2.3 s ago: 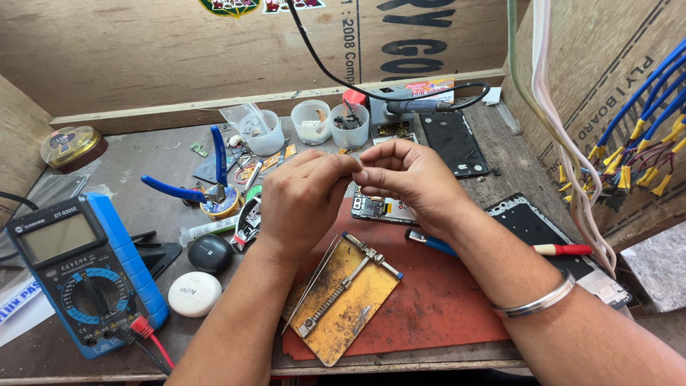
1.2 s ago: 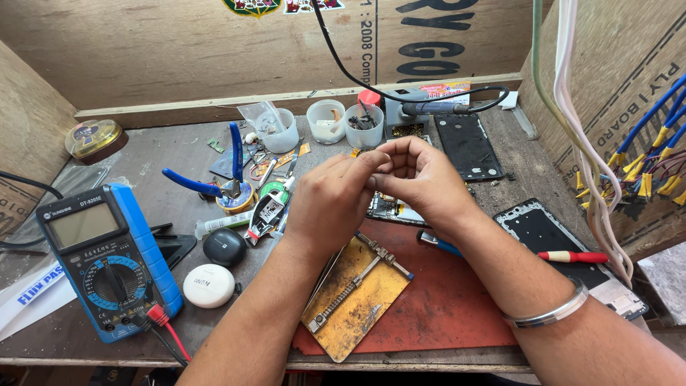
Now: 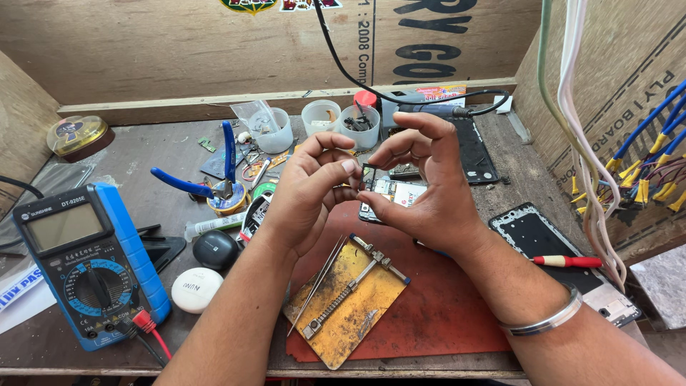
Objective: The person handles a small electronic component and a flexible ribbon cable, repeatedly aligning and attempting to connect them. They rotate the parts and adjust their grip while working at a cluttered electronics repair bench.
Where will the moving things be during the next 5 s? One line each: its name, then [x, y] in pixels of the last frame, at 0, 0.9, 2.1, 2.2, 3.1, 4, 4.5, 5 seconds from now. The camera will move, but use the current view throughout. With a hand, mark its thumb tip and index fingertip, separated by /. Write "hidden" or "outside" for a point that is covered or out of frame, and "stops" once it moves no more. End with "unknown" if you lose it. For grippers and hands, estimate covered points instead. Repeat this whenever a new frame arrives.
left hand: [349, 163]/[348, 144] [352, 168]/[342, 141] [347, 166]/[343, 142] [345, 166]/[345, 143] [341, 174]/[335, 157] [344, 173]/[339, 159] [343, 173]/[340, 163] [349, 165]/[342, 153]
right hand: [364, 199]/[399, 119] [361, 201]/[386, 128] [360, 196]/[385, 131] [361, 196]/[383, 132] [357, 201]/[377, 137] [359, 201]/[381, 140] [357, 203]/[377, 145] [364, 189]/[380, 140]

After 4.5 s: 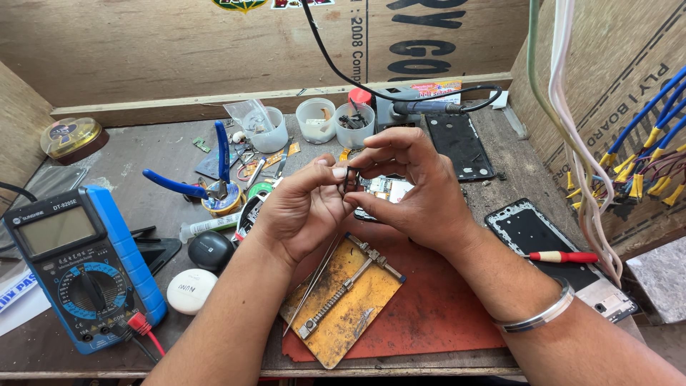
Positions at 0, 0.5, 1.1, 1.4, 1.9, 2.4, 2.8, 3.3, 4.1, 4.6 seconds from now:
small black rectangular frame component: [352, 179] [355, 168] [359, 170] [363, 161] [365, 166] [371, 167] [366, 166] stops
left hand: [337, 170]/[334, 160] [343, 162]/[336, 150] [348, 163]/[331, 151] [357, 168]/[341, 146] [359, 173]/[344, 150] [361, 173]/[345, 150] [357, 169]/[337, 145] stops
right hand: [351, 200]/[370, 142] [358, 186]/[373, 137] [362, 181]/[373, 137] [382, 149]/[384, 126] [378, 157]/[379, 139] [385, 153]/[396, 131] [378, 158]/[390, 133] stops

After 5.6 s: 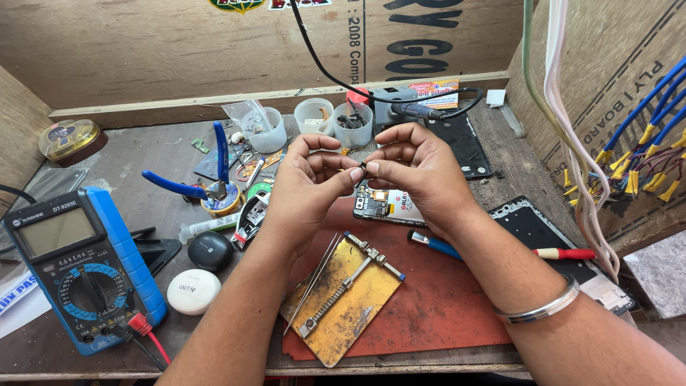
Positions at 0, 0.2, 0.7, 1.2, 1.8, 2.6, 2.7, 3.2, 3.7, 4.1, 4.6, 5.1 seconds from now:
left hand: [357, 171]/[338, 145] [356, 172]/[337, 145] [355, 173]/[336, 143] [355, 172]/[336, 142] [356, 174]/[335, 143] [357, 175]/[334, 142] [357, 175]/[334, 143] [357, 176]/[333, 141] [353, 172]/[330, 141] [350, 169]/[332, 142] [344, 170]/[328, 146] [341, 167]/[325, 148]
right hand: [374, 164]/[378, 141] [371, 166]/[378, 137] [371, 163]/[380, 135] [370, 165]/[381, 138] [366, 170]/[382, 143] [369, 172]/[386, 146] [368, 172]/[385, 146] [367, 172]/[386, 147] [368, 174]/[379, 144] [375, 165]/[378, 137] [374, 167]/[377, 138] [353, 194]/[356, 155]

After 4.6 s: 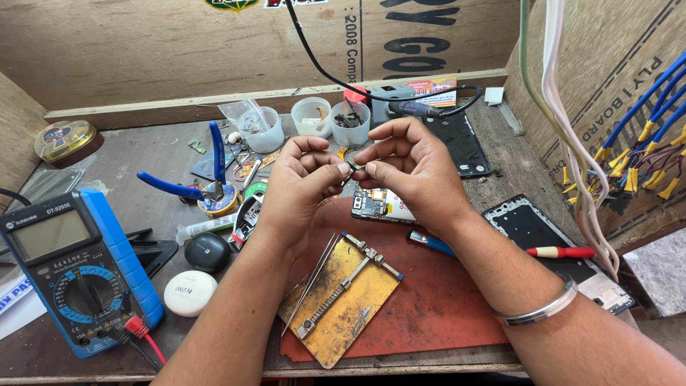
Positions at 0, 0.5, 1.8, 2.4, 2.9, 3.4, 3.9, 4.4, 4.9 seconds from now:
right hand: [371, 165]/[374, 136] [350, 193]/[353, 153] [375, 148]/[372, 135] [371, 155]/[374, 138] [373, 159]/[375, 138] [366, 165]/[373, 139] [362, 169]/[369, 145] [357, 173]/[364, 147] [362, 176]/[369, 140]

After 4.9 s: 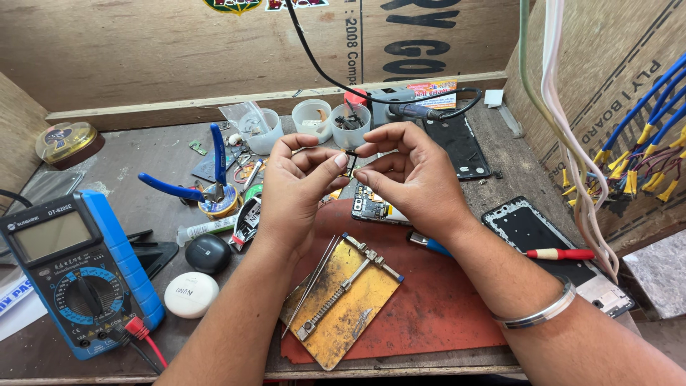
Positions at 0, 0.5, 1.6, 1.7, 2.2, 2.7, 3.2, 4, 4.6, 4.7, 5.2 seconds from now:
small black rectangular frame component: [349, 162] [346, 154] [358, 153] [357, 154] [353, 155] [345, 159] [323, 154] [325, 154] [306, 210] [304, 230] [355, 269]
tiny gold-contact connector piece: [355, 173] [354, 173] [359, 165] [359, 165] [357, 167] [362, 163] hidden hidden hidden [442, 220] [413, 239]
left hand: [339, 157]/[316, 139] [334, 154]/[312, 134] [344, 158]/[323, 132] [346, 160]/[323, 133] [343, 161]/[321, 135] [341, 164]/[314, 135] [321, 157]/[292, 124] [322, 157]/[300, 127] [298, 213]/[271, 184] [301, 231]/[273, 206] [348, 269]/[325, 240]
right hand: [361, 176]/[368, 141] [362, 176]/[370, 139] [369, 162]/[377, 134] [369, 163]/[377, 136] [369, 163]/[375, 134] [370, 159]/[373, 140] [399, 136]/[400, 134] [472, 114]/[482, 98] [467, 195]/[469, 183] [447, 229]/[448, 216] [425, 253]/[424, 241]

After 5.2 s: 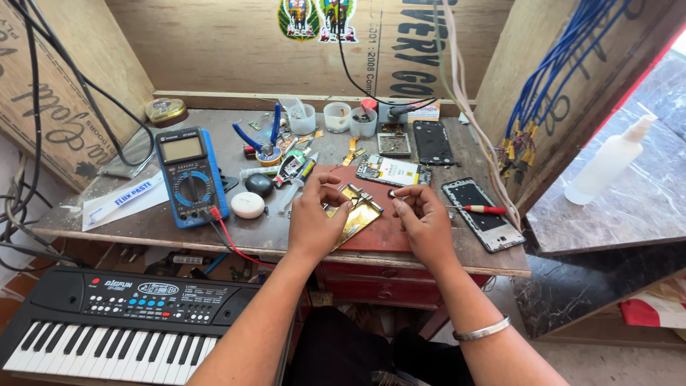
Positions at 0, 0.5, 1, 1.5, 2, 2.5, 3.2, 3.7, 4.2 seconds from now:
small black rectangular frame component: [352, 204] [364, 194] [367, 199] [367, 198] [368, 199] [364, 200] [369, 198] stops
tiny gold-contact connector piece: [391, 194] [389, 196] hidden hidden hidden hidden [374, 205] [374, 203] hidden
left hand: [347, 204]/[335, 183] [359, 196]/[348, 174] [363, 201]/[358, 174] [361, 199]/[355, 179] stops
right hand: [397, 203]/[398, 196] [391, 202]/[392, 197] [390, 204]/[392, 199] [392, 204]/[392, 199] [392, 204]/[393, 199] [393, 204]/[393, 199] [377, 207]/[381, 200] stops

